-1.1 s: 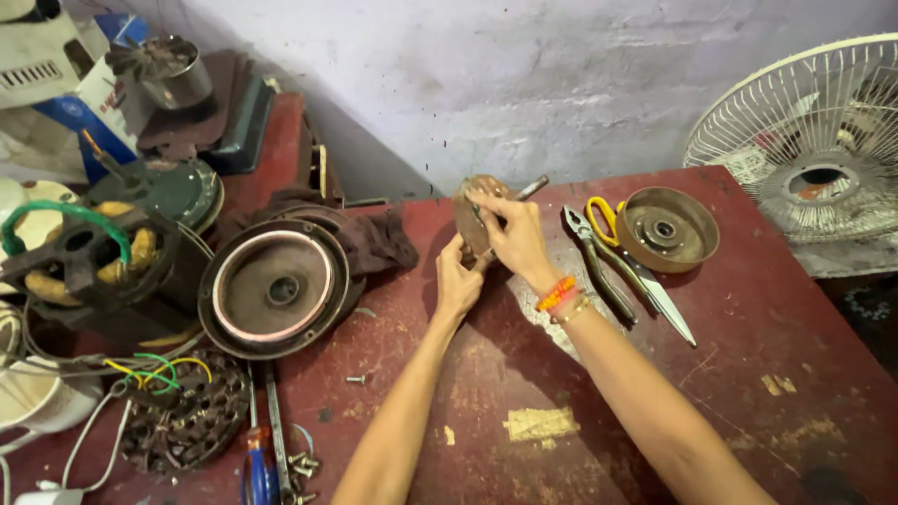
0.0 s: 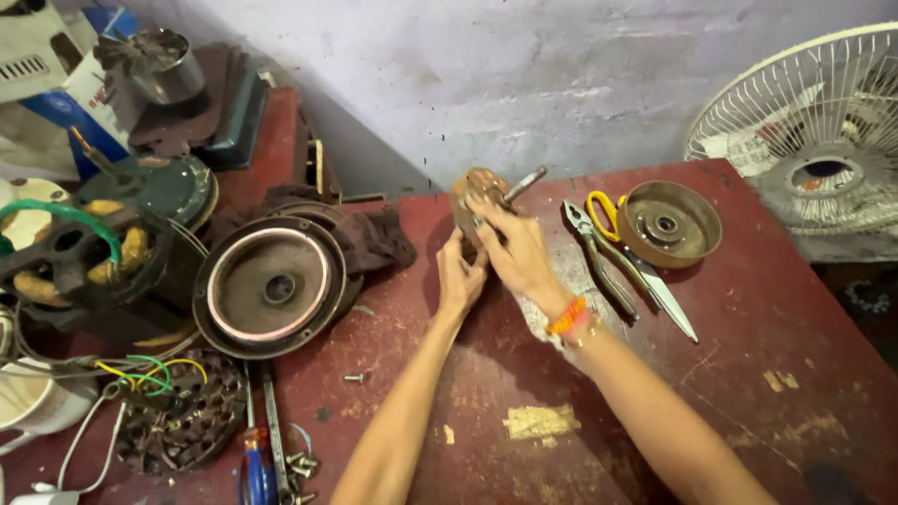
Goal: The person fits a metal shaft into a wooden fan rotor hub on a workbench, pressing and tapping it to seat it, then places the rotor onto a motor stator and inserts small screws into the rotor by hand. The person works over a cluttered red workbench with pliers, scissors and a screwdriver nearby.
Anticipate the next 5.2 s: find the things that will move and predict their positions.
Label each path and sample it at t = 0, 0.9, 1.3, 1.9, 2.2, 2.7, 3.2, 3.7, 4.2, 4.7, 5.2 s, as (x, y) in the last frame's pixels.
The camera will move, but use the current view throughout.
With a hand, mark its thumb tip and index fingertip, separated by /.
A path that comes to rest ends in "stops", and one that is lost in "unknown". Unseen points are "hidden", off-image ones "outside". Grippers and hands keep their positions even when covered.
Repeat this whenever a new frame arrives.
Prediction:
rusty motor cover with rotor and shaft: (478, 208) (482, 211) (492, 224) (496, 218) (487, 216) stops
left hand: (484, 245)/(477, 223) (494, 246)/(477, 246) (518, 250)/(496, 186) (515, 244)/(489, 195) (492, 244)/(487, 204) (481, 237)/(482, 204) stops
right hand: (483, 226)/(471, 201) (490, 236)/(480, 193) (507, 242)/(501, 213) (536, 215)/(537, 201) (518, 226)/(520, 211) (498, 235)/(488, 214) (514, 234)/(504, 208) (517, 226)/(513, 200) (519, 227)/(514, 200) (503, 235)/(493, 213) (511, 235)/(499, 207)

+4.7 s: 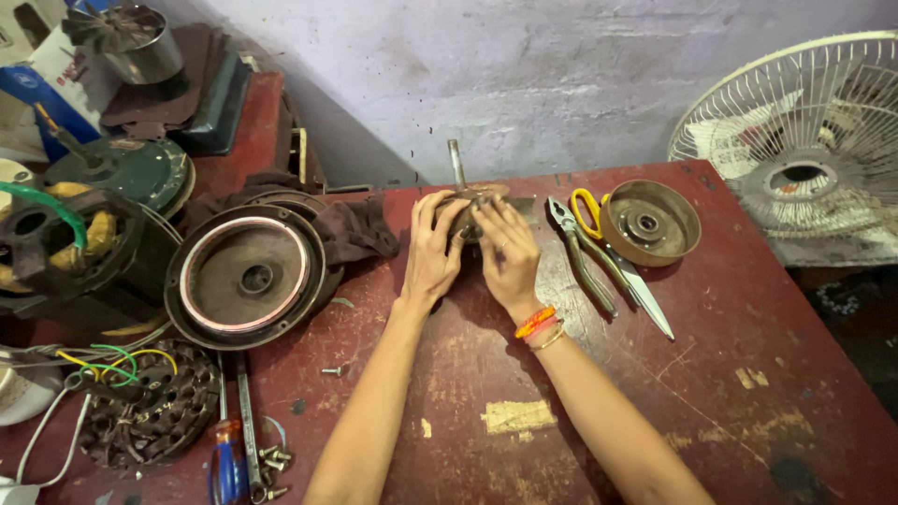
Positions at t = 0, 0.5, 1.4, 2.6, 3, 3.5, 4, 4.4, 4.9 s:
rusty motor cover with rotor and shaft: (467, 209) (467, 211) (468, 210) (469, 211) (470, 212) (470, 212) (469, 212) (470, 211) (447, 199)
small piece of sandpaper: (515, 208) (517, 208) (518, 211) (520, 206) (518, 200) (520, 206) (517, 210) (519, 204) (482, 244)
left hand: (462, 231)/(463, 199) (467, 229)/(465, 199) (463, 231)/(465, 199) (456, 231)/(468, 201) (460, 230)/(468, 199) (461, 231)/(467, 200) (459, 231)/(464, 199) (460, 233)/(460, 198) (416, 212)/(409, 186)
right hand: (488, 230)/(479, 207) (496, 230)/(485, 201) (492, 233)/(476, 210) (493, 224)/(485, 201) (507, 223)/(502, 193) (498, 224)/(487, 201) (490, 232)/(477, 210) (507, 221)/(503, 195) (504, 226)/(498, 201)

